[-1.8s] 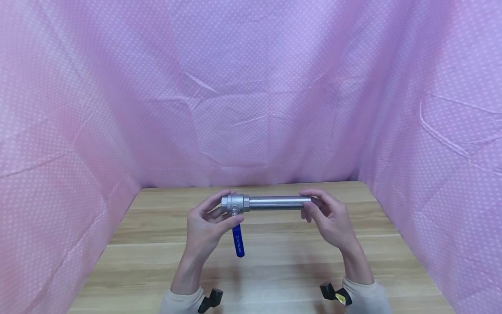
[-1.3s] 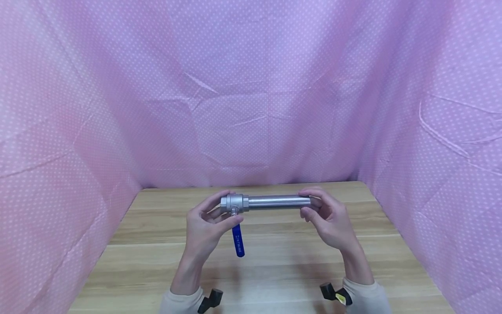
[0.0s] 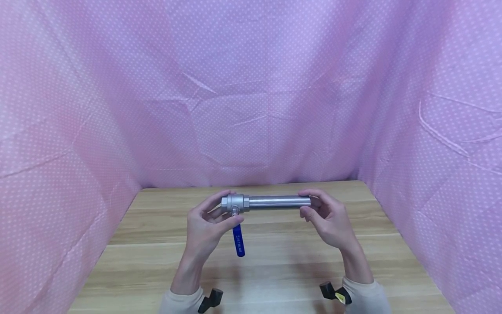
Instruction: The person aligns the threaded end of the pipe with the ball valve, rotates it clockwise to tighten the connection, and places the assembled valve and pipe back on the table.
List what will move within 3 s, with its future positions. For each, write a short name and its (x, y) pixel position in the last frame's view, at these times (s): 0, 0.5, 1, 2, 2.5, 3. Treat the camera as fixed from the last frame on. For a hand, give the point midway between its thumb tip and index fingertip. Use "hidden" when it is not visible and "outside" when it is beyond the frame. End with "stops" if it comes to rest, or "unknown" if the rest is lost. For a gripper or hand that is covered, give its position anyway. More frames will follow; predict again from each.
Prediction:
steel ball valve with blue handle: (235, 204) (237, 205) (238, 205) (254, 210) (257, 215) (256, 221)
threaded steel pipe: (279, 202) (280, 204) (282, 204) (289, 209) (290, 214) (286, 218)
left hand: (234, 206) (236, 207) (236, 208) (254, 213) (257, 217) (255, 222)
right hand: (301, 204) (300, 205) (301, 205) (301, 210) (301, 216) (297, 221)

